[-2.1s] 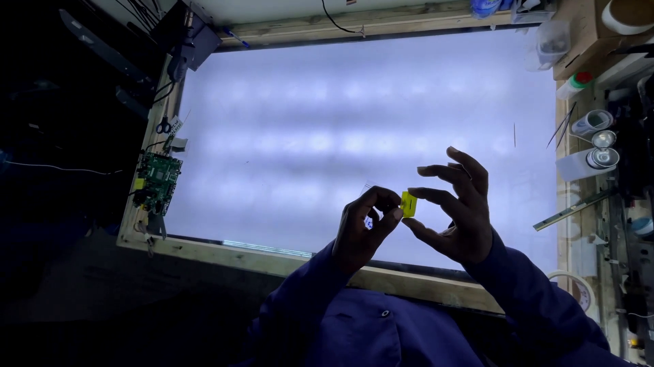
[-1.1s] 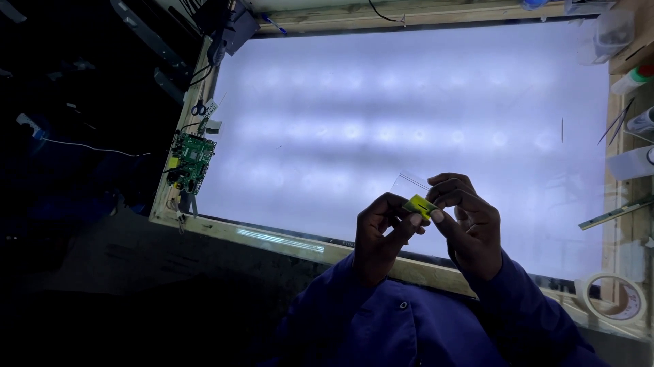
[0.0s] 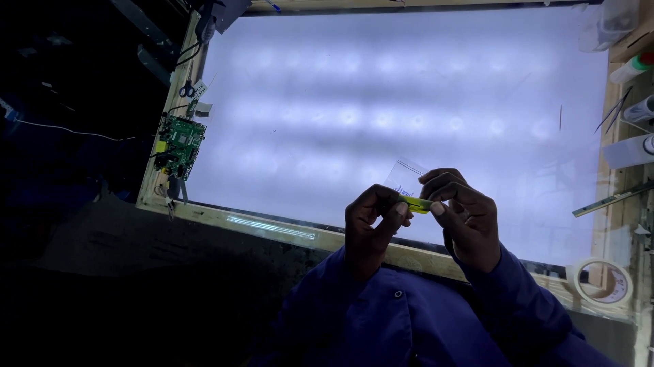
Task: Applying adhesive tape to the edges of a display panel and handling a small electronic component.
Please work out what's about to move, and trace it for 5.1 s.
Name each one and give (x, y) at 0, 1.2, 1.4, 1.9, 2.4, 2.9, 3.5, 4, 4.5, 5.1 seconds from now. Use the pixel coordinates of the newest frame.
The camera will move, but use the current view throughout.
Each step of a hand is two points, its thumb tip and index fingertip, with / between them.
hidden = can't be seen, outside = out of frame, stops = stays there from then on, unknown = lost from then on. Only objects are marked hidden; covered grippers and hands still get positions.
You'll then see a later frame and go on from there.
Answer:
small yellow-green flexible film chip: (416, 204) (427, 192) (428, 192) (429, 193) (428, 194) (423, 199) stops
left hand: (405, 204)/(404, 206) (405, 192)/(409, 197) (401, 193)/(407, 197) (404, 197)/(409, 200) (409, 197)/(409, 199) (408, 199)/(410, 199) (407, 199)/(413, 201) (407, 199)/(414, 196) (414, 200)/(414, 200) (408, 199)/(410, 201)

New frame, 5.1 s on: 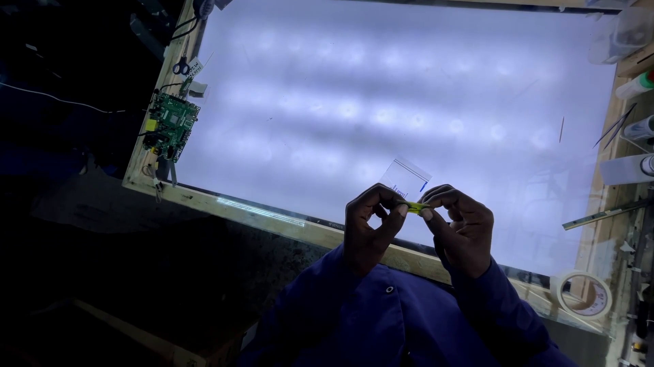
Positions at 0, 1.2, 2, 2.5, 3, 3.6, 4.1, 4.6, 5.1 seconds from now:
small yellow-green flexible film chip: (415, 207) (416, 219) (418, 220) (416, 213) (415, 213) (419, 218) (421, 224) (416, 225) (409, 227)
left hand: (404, 205)/(406, 207) (406, 217)/(409, 219) (406, 217)/(412, 219) (406, 216)/(407, 217) (403, 211)/(405, 212) (408, 216)/(410, 216) (407, 220)/(413, 220) (403, 222)/(408, 225) (402, 222)/(402, 230)
right hand: (424, 210)/(425, 213) (424, 220)/(422, 227) (426, 222)/(426, 229) (425, 209)/(425, 211) (422, 215)/(422, 216) (416, 218)/(415, 218) (422, 219)/(422, 225) (417, 222)/(419, 226) (409, 226)/(414, 228)

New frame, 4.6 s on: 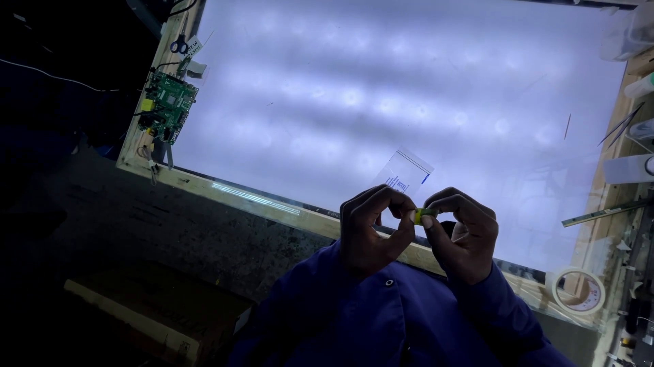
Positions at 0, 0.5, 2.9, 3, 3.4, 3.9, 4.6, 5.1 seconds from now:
small yellow-green flexible film chip: (422, 215) (415, 217) (408, 219) (411, 218) (408, 224) (413, 223) (411, 220) (405, 221)
left hand: (410, 212)/(415, 215) (409, 212)/(408, 220) (395, 223)/(396, 222) (393, 226)/(389, 230) (398, 222)/(404, 217) (402, 220)/(405, 215) (395, 221)/(402, 219) (395, 221)/(398, 227)

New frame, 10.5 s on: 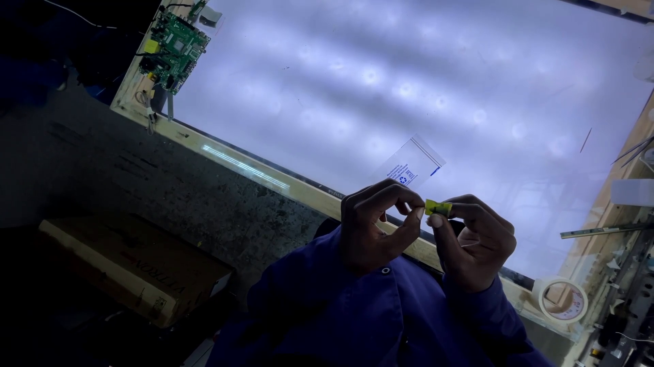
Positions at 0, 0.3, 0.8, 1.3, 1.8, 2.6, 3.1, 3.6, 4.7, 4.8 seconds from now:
small yellow-green flexible film chip: (437, 208) (439, 206) (433, 206) (443, 201) (437, 203) (439, 203) (449, 199) (446, 199) (427, 205) (428, 204)
left hand: (416, 209)/(422, 211) (420, 208)/(425, 210) (428, 201)/(428, 209) (429, 205)/(433, 204) (427, 202)/(431, 207) (428, 201)/(431, 204) (428, 204)/(434, 204) (428, 202)/(431, 205) (428, 199)/(426, 209) (428, 201)/(427, 209)

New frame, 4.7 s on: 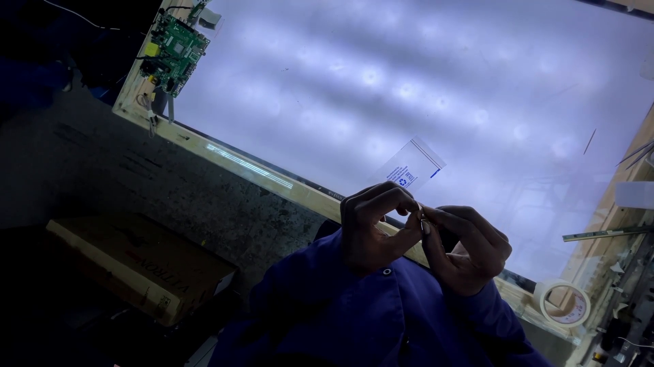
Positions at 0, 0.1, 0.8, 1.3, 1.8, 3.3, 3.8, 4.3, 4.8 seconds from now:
small yellow-green flexible film chip: (422, 213) (422, 213) (428, 211) (438, 214) (435, 218) (431, 226) (442, 218) (433, 215) (444, 216)
left hand: (422, 208)/(420, 217) (422, 209)/(422, 217) (417, 209)/(417, 217) (421, 212)/(427, 210) (425, 221)/(435, 206) (423, 223)/(434, 218) (425, 223)/(434, 205) (420, 216)/(421, 214) (429, 220)/(433, 215)
right hand: (420, 215)/(424, 214) (424, 213)/(427, 213) (423, 212)/(427, 214) (435, 218)/(432, 228) (431, 223)/(430, 232) (427, 229)/(426, 234) (443, 220)/(435, 225) (433, 219)/(434, 219) (436, 219)/(435, 229)

